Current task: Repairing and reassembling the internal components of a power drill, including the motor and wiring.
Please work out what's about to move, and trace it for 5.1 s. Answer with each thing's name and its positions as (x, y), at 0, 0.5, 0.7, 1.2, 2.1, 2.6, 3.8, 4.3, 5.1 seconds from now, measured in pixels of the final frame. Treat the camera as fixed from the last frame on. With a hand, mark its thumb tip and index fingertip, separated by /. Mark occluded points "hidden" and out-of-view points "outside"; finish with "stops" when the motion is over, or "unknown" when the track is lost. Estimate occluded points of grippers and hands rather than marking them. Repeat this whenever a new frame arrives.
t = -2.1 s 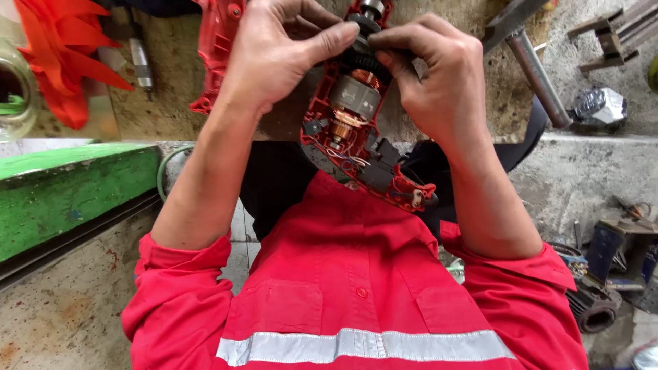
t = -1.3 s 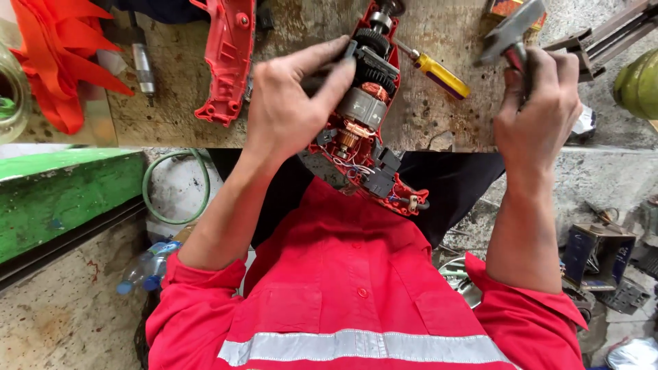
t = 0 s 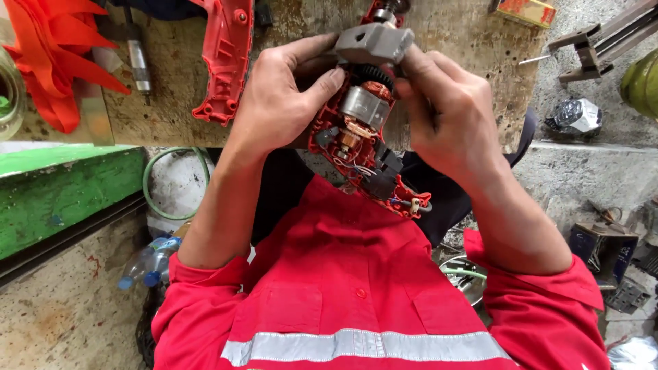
open red power drill with exposed motor: (365, 107) (366, 110) (366, 111) (366, 112) (345, 122) (338, 100) (331, 103) (338, 101) (328, 100)
steel hammer: (382, 49) (498, 52) (490, 57) (501, 63) stops
yellow-handled screwdriver: (439, 77) (439, 77) (439, 77) (439, 77) (439, 77) (439, 77) (439, 77) (458, 83) (517, 7)
left hand: (342, 75)/(341, 34) (357, 58)/(353, 47) (355, 59)/(352, 43) (321, 156)/(295, 116) (366, 122)/(373, 4) (352, 121)/outside (342, 120)/(366, 3) (342, 127)/(377, 0) (335, 127)/(371, 7)
right hand: (402, 80)/(396, 39) (491, 65)/(515, 26) (489, 67)/(504, 47) (384, 221)/(410, 145) (463, 120)/(503, 88) (538, 35)/outside (457, 54)/(474, 42) (471, 95)/(499, 73) (526, 26)/(557, 7)

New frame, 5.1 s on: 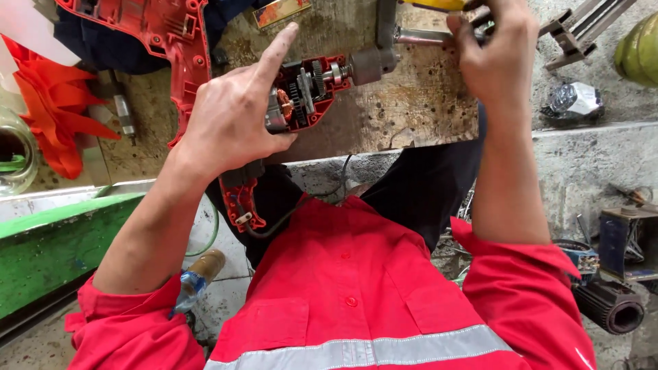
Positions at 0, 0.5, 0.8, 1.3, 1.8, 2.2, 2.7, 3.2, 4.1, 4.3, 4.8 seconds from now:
open red power drill with exposed motor: (275, 111) (291, 113) (315, 100) (301, 99) (296, 95) (295, 94) (289, 97) (285, 103) (289, 110) (291, 110) (310, 109)
steel hammer: (419, 37) (408, 20) (395, 11) (390, 25) stops
left hand: (290, 136)/(289, 26) (292, 136)/(319, 32) (314, 130)/(344, 14) (293, 91)/(256, 17) (262, 109)/(223, 63) (259, 117)/(219, 75) (280, 171)/(258, 143) (272, 163)/(245, 123) (280, 165)/(281, 141) (281, 173)/(281, 149) (308, 177)/(302, 175)
right hand: (446, 17)/outside (408, 31)/(414, 7) (406, 15)/(410, 3) (332, 117)/(347, 49) (295, 111)/(293, 74) (287, 132)/(280, 113) (284, 139)/(273, 130) (291, 139)/(290, 130) (300, 144)/(292, 139) (309, 146)/(306, 134) (309, 212)/(324, 200)

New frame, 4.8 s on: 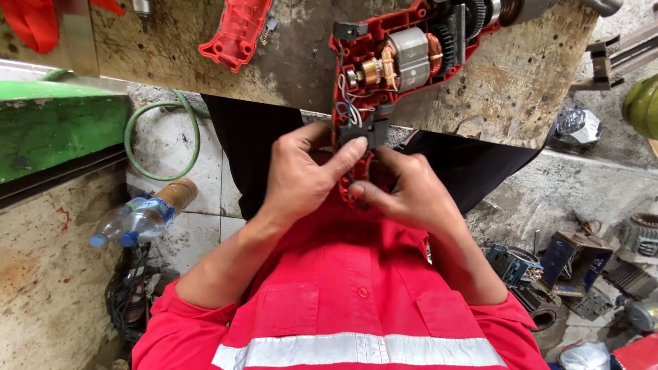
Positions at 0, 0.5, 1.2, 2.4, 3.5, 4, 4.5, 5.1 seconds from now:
open red power drill with exposed motor: (404, 62) (424, 69) (460, 107) (417, 86) (410, 56) stops
red drill housing half: (239, 29) (239, 29) (239, 29) outside outside stops
small carbon brush with spring: (268, 30) (268, 30) (268, 30) (268, 30) (268, 30) (268, 30) (268, 30) (261, 50)
small black brush holder: hidden hidden outside hidden outside (264, 42) hidden hidden
left hand: (368, 144)/(357, 138) (402, 155)/(391, 158) (514, 17)/(481, 21) outside outside (284, 34)/(266, 6) (237, 51)/outside (256, 73)/(228, 36)
right hand: (352, 183)/(370, 172) (382, 192)/(387, 166) (428, 215)/(421, 191) (496, 166)/(528, 138) (505, 147)/(545, 114) (425, 98)/(442, 70) (280, 60)/(277, 16) (271, 58)/(256, 23)

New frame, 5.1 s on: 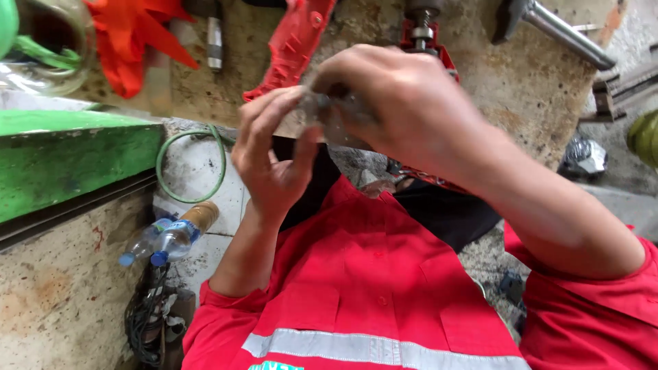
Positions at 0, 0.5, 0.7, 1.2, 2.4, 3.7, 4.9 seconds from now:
open red power drill with exposed motor: (432, 67) (432, 67) (432, 67) (432, 67) (439, 123) (434, 121) (433, 121)
small carbon brush with spring: (321, 103) (422, 161) (435, 167) (503, 161) (446, 148) (397, 148) (409, 169)
left hand: (319, 123)/(301, 95) (413, 168)/(409, 155) (427, 177)/(424, 159) (503, 180)/(510, 172) (443, 156)/(446, 143) (397, 154)/(397, 144) (410, 176)/(413, 157)
right hand: (331, 111)/(325, 87) (434, 170)/(455, 150) (457, 175)/(476, 161) (525, 176)/(528, 170) (471, 157)/(481, 137) (452, 163)/(459, 167) (421, 179)/(426, 167)

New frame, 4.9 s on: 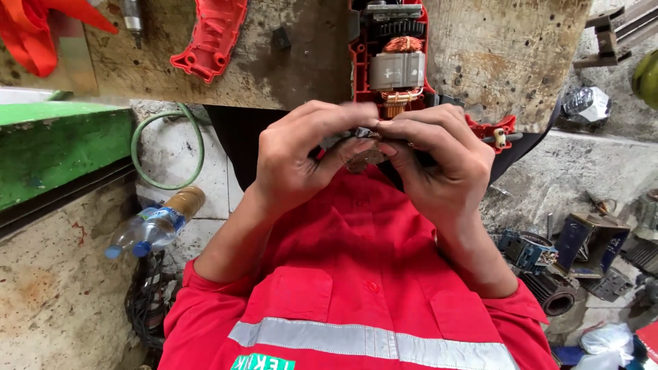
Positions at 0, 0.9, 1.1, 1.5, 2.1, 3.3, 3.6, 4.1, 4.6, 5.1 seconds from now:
small carbon brush with spring: (368, 132) (466, 40) (478, 46) (485, 46) stops
small black brush holder: (280, 38) (280, 38) (280, 39) (377, 99) (405, 122) (412, 130) (419, 131) (408, 141) (412, 127) (415, 125)
left hand: (369, 140)/(369, 116) (309, 55)/(297, 9) (288, 50)/(289, 11) (385, 111)/(381, 78) (407, 134)/(412, 103) (430, 142)/(424, 112) (445, 143)/(429, 113) (431, 159)/(413, 127) (436, 135)/(425, 112) (427, 127)/(431, 113)
right hand: (381, 142)/(387, 127) (465, 47)/(470, 39) (480, 56)/(489, 39) (426, 121)/(445, 114) (428, 127)/(430, 124) (429, 131)/(435, 127) (423, 136)/(452, 117) (422, 133)/(450, 116) (423, 133)/(441, 119) (422, 133)/(446, 117)

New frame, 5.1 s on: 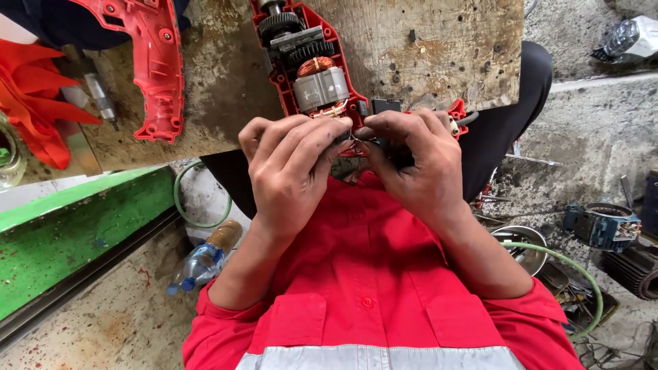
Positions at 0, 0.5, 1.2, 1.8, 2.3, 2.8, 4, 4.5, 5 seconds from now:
open red power drill with exposed motor: (321, 90) (321, 90) (322, 87) (324, 90) (323, 91) (328, 91) (318, 86) (313, 82) (280, 65)
left hand: (346, 138)/(345, 124) (345, 148)/(349, 141) (335, 153)/(326, 139) (330, 151)/(313, 152) (327, 155)/(334, 130) (355, 143)/(351, 123) (363, 144)/(347, 121) (352, 138)/(341, 120) (199, 25)/(223, 41)
right hand: (360, 141)/(373, 121) (360, 140)/(373, 121) (360, 139)/(369, 126) (363, 138)/(370, 124) (360, 139)/(368, 125) (364, 138)/(378, 117) (360, 140)/(377, 125) (393, 15)/outside unknown

